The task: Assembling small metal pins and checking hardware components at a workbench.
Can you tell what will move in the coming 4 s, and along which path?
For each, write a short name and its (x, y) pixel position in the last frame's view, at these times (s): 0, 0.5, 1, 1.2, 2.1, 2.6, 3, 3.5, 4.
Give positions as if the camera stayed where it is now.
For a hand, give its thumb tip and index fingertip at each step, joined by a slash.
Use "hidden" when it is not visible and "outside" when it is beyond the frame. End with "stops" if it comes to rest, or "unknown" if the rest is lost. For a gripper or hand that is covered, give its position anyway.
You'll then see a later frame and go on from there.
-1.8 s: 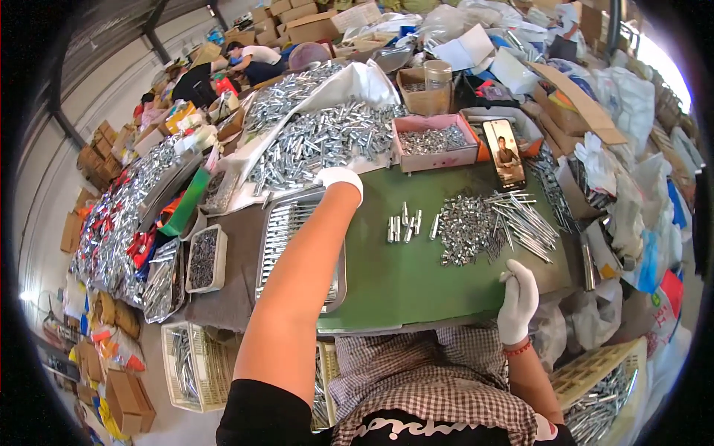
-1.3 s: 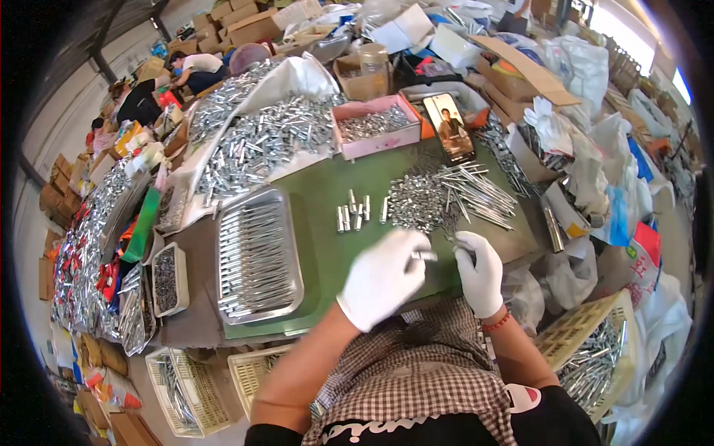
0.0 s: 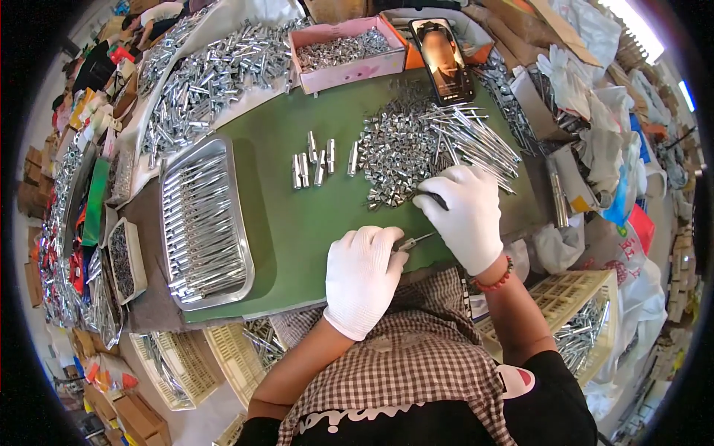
thick steel tapping bar: (558, 197) (558, 197) (558, 197) (558, 197) (448, 250) (449, 253) (511, 206) (557, 187) (557, 187)
short silver metal sleeve: (402, 246) (404, 244) (402, 247) (404, 246) (404, 243) (404, 244) (401, 242) (392, 242) (428, 197)
long thin metal pin: (425, 236) (425, 235) hidden hidden (437, 216) (435, 220) (433, 218) (432, 231) (447, 174)
left hand: (398, 256)/(397, 243) (401, 255)/(398, 244) (401, 256)/(400, 245) (401, 256)/(400, 245) (401, 253)/(397, 244) (401, 253)/(395, 247) (399, 251)/(394, 244) (389, 247)/(387, 239) (421, 196)/(429, 201)
right hand: (424, 202)/(427, 197) (431, 219)/(435, 214) (420, 246)/(421, 242) (423, 255)/(422, 245) (442, 273)/(448, 226) (432, 278)/(454, 226) (499, 224)/(527, 187) (496, 181)/(499, 180) (503, 195)/(505, 184)

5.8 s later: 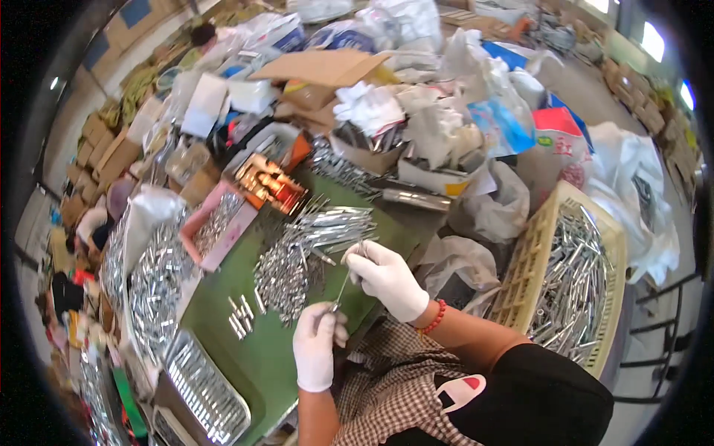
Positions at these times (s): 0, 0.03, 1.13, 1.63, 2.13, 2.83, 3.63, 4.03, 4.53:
short silver metal sleeve: (334, 309) (335, 307) (333, 320) (329, 331) stops
long thin metal pin: hidden hidden hidden hidden (341, 321) (344, 317) (337, 321) (342, 313) (348, 303)
left hand: (330, 311)/(333, 304) (328, 312)/(331, 306) (339, 321)/(335, 314) (332, 336)/(326, 331) (335, 339)/(329, 334) (337, 338)/(331, 334) (335, 339)/(328, 335) (333, 337)/(326, 345) (336, 336)/(329, 331)
right hand: (353, 254)/(346, 257) (357, 252)/(350, 255) (506, 102)/(494, 95) (368, 292)/(342, 287) (354, 312)/(344, 314) (321, 297)/(319, 296) (338, 323)/(329, 323) (340, 334)/(323, 329) (412, 201)/(402, 179)

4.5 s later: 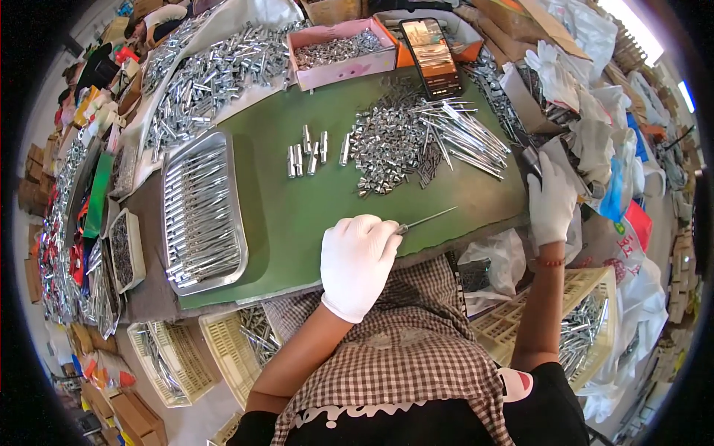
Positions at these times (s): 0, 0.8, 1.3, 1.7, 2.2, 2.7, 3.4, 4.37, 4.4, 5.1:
thick steel tapping bar: (535, 167) (425, 240) (491, 203) (542, 175) stops
short silver metal sleeve: (291, 162) (291, 162) (291, 162) (291, 162) (291, 162) (291, 162) (291, 162) (291, 162) (291, 162) (347, 199)
left hand: (394, 240)/(393, 230) (395, 241)/(391, 236) (393, 242)/(391, 229) (402, 244)/(402, 230) (393, 243)/(390, 238) (191, 256)/(189, 249) (135, 262)/(147, 236) (290, 184)/(288, 176) (289, 183)/(286, 178) (388, 230)/(391, 214)
right hand: (533, 174)/(540, 151) (421, 257)/(430, 213) (480, 217)/(500, 179) (504, 176)/(508, 170) (503, 179)/(506, 176) (450, 196)/(450, 187) (453, 192)/(450, 182) (433, 204)/(419, 183) (432, 204)/(418, 183) (432, 213)/(426, 207)

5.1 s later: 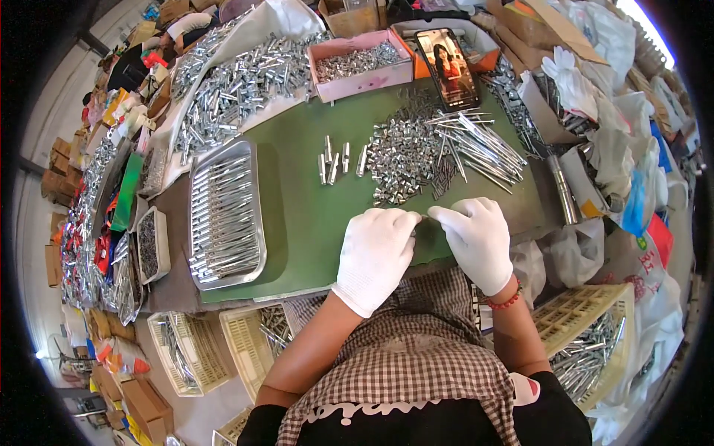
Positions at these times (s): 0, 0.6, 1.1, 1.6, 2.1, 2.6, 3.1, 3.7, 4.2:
thick steel tapping bar: (562, 190) (562, 190) (562, 190) (562, 190) (562, 190) (562, 190) (505, 207) (547, 199) (566, 203)
short silver metal sleeve: (363, 209) (410, 240) (410, 241) (410, 241) (408, 241) (408, 238) (403, 243) (414, 239) (392, 249)
long thin metal pin: (426, 216) (431, 234) (437, 233) (435, 234) (424, 238) (437, 228) (439, 233) (443, 219) (431, 241)
left hand: (403, 239)/(407, 224) (406, 250)/(404, 241) (407, 250)/(405, 241) (408, 250)/(405, 242) (406, 251)/(404, 242) (407, 247)/(404, 239) (402, 252)/(396, 243) (412, 249)/(411, 235) (392, 250)/(387, 246)
right hand: (449, 224)/(441, 219) (445, 233)/(442, 229) (447, 214)/(444, 210) (432, 196)/(433, 192) (427, 239)/(427, 234) (468, 230)/(465, 201) (502, 230)/(514, 189) (535, 214)/(554, 184) (504, 182)/(507, 178)

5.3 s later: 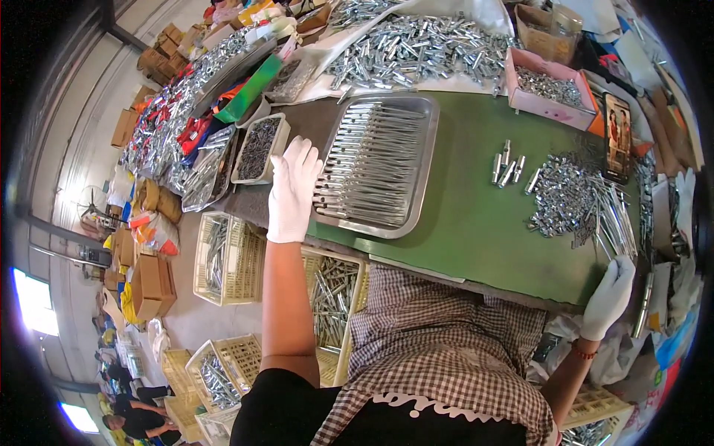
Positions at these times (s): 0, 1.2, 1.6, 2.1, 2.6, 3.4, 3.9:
short silver metal sleeve: (496, 168) (546, 270) stops
left hand: (270, 154)/(301, 140) (534, 268)/(540, 261) (531, 276)/(535, 270) stops
right hand: (616, 263)/(618, 258) (577, 284)/(580, 279) (568, 284)/(572, 280) (571, 267)/(573, 261) (575, 249)/(577, 246) (552, 288)/(554, 280) (636, 299)/(653, 282)

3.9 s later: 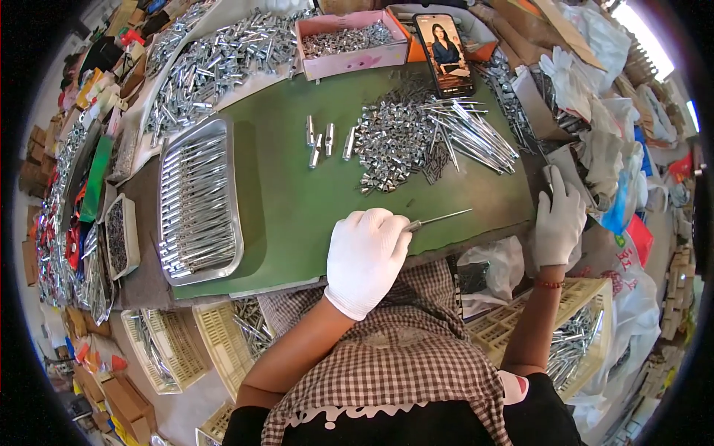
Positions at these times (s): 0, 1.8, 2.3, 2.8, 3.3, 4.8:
short silver metal sleeve: (316, 151) (316, 151) (315, 168) (397, 234) stops
long thin metal pin: hidden hidden (483, 186) (419, 226) (418, 230) hidden
left hand: (402, 236)/(402, 226) (222, 213)/(225, 201) (305, 178)/(303, 178) (388, 237)/(392, 225) (393, 241)/(389, 234) (391, 243)/(389, 235)
right hand: (543, 194)/(555, 170) (508, 168)/(507, 162) (480, 214)/(474, 199) (441, 231)/(427, 218) (434, 231)/(429, 224) (412, 234)/(407, 229)

